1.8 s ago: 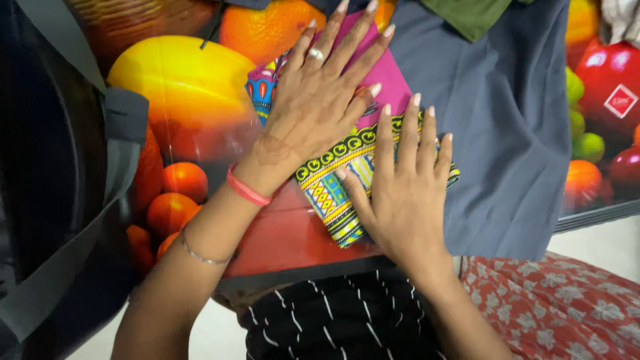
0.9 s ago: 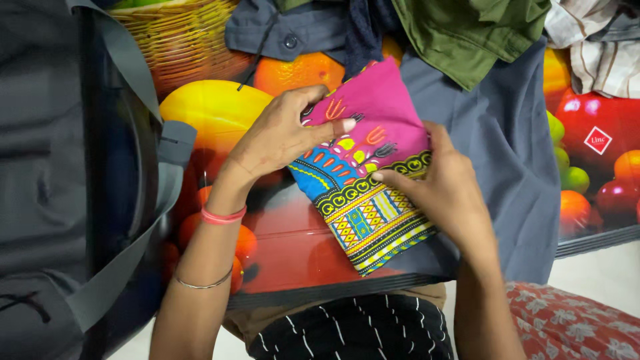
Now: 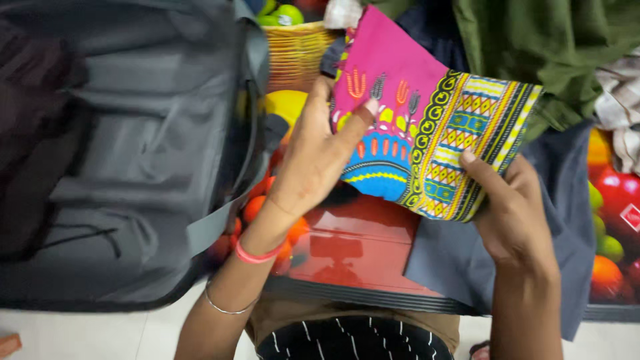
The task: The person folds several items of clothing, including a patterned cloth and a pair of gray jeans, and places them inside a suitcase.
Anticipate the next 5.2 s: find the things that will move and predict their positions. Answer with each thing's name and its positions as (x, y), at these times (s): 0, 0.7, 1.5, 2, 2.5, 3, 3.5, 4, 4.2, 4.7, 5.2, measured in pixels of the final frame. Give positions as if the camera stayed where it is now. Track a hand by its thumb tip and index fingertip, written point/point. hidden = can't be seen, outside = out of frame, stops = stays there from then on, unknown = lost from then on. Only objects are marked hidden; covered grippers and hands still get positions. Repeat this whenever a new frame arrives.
folded pink patterned cloth: (428, 122) (225, 67) (41, 59) (63, 71) (49, 65) (53, 77) stops
olive green shirt: (535, 50) (535, 50) (535, 50) (535, 50) (535, 50) (535, 50) (535, 50) (535, 50) (535, 50) (535, 50) outside
left hand: (372, 106)/(356, 82) (125, 86)/(73, 47) outside outside (62, 63)/(17, 31) (41, 47)/(3, 20) (105, 17)/outside (385, 85)/(386, 31) (412, 94)/(418, 42) (428, 104)/(428, 45) (409, 105)/(405, 59)
right hand: (466, 155)/(455, 140) (290, 54)/(278, 44) (71, 53)/(73, 54) (103, 74)/(112, 73) (53, 105)/(61, 58) (58, 75)/(73, 24) (148, 63)/outside (374, 89)/(383, 32) (401, 113)/(431, 49) (428, 105)/(449, 72) (440, 113)/(440, 95)

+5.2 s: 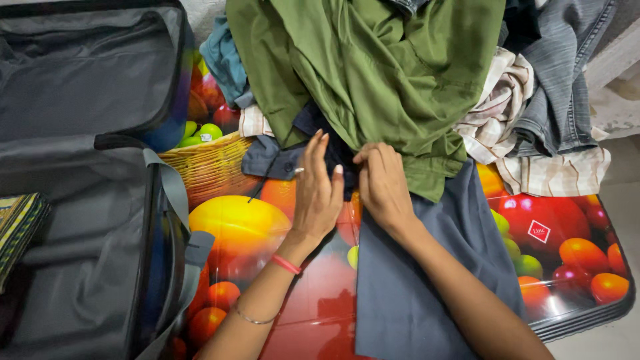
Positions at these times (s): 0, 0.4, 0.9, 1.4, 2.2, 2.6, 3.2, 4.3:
olive green shirt: (375, 80) (359, 87) (337, 96) (343, 92) (338, 62) (278, 56) (281, 58) (317, 99)
gray jeans: (560, 75) (560, 75) (560, 75) (560, 75) outside outside (428, 16) (405, 92)
left hand: (338, 168)/(323, 135) (321, 164)/(304, 141) (317, 162)/(284, 138) (326, 171)/(319, 149) (374, 143)/(367, 116) (368, 152)/(359, 128) (393, 135)/(373, 109) (267, 144)/(275, 141)
right hand: (366, 167)/(360, 155) (369, 180)/(368, 148) (356, 221)/(347, 214) (376, 147)/(373, 135) (419, 57)/(407, 32) (358, 140)/(350, 133) (394, 122)/(398, 102) (313, 216)/(311, 147)

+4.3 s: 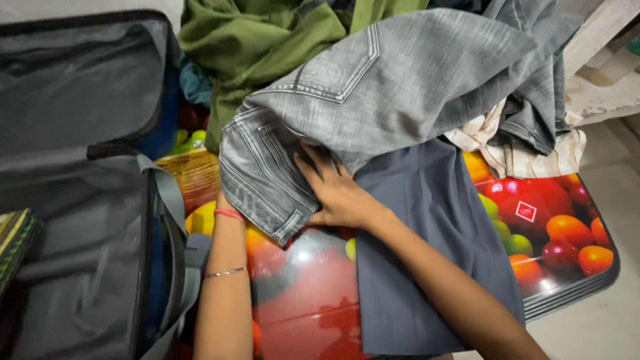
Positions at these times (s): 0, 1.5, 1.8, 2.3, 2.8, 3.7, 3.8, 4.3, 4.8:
olive green shirt: (265, 45) (265, 45) (265, 45) (265, 45) (265, 45) (303, 111) (301, 109) (308, 73) (296, 36)
gray jeans: (385, 95) (414, 192) (409, 187) (374, 182) (376, 181) (392, 170) stops
left hand: (255, 153)/(263, 150) (305, 201)/(301, 199) (276, 201)/(281, 204) (251, 180)/(246, 173) (265, 183)/(244, 182) (263, 155)/(248, 128) (273, 146)/(249, 120) (291, 81)/(270, 65) (267, 49)/(262, 30)
right hand: (303, 221)/(298, 152) (280, 261)/(267, 255) (324, 183)/(346, 146) (287, 166)/(289, 148) (278, 173)/(282, 155) (343, 152)/(336, 127) (336, 148)/(333, 126) (313, 141)/(330, 111) (309, 69)/(315, 34)

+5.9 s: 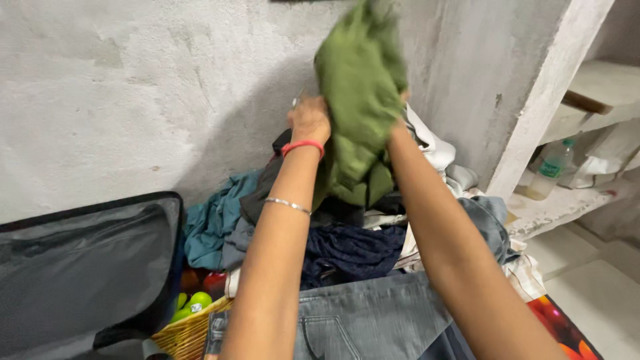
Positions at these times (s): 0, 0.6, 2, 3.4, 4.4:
olive green shirt: (358, 110) (295, 239) stops
gray jeans: (385, 315) (385, 315) (375, 309) (384, 297) (333, 310)
left hand: (321, 107)/(320, 98) (327, 194)/(316, 164) (265, 299)/(261, 295) (338, 329)/(313, 282) (273, 304)/(254, 303)
right hand: (368, 109)/(369, 92) (351, 183)/(344, 151) (307, 287)/(317, 277) (320, 308)/(334, 297) (378, 275)/(386, 249)

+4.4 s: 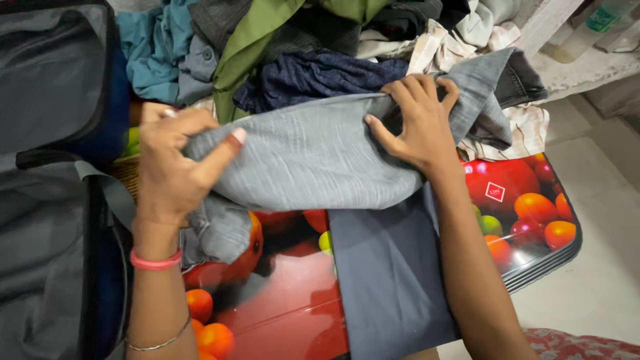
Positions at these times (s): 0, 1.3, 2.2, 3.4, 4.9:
gray jeans: (315, 155) (247, 175) (229, 183) (233, 187) (291, 177)
left hand: (243, 142)/(221, 140) (169, 134)/(130, 130) (343, 132)/(332, 122) (365, 180)/(370, 172) (422, 159)/(413, 144)
right hand: (371, 124)/(385, 93) (371, 160)/(386, 148) (393, 158)/(407, 129) (430, 128)/(421, 115) (550, 137)/(527, 115)

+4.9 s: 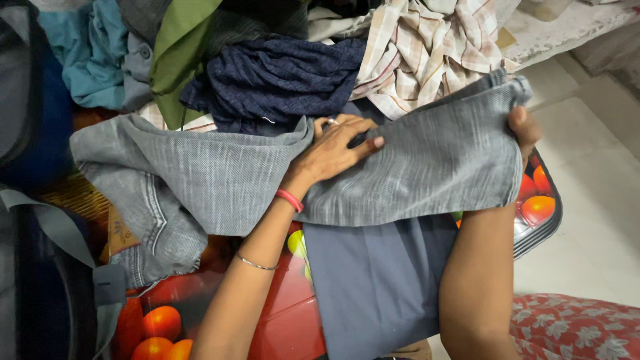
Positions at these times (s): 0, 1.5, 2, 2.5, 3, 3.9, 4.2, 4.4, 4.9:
gray jeans: (255, 175) (216, 187) (233, 182) (251, 199) (263, 178) (247, 174) (250, 172) (251, 171) (277, 163)
left hand: (384, 144)/(376, 127) (257, 135)/(243, 142) (257, 136)/(238, 125) (336, 159)/(330, 126) (378, 202)/(356, 156) (314, 188)/(301, 157) (317, 188)/(304, 159) (327, 186)/(312, 156) (331, 213)/(328, 179)
right hand: (516, 107)/(493, 84) (387, 87)/(400, 76) (432, 86)/(434, 87) unknown

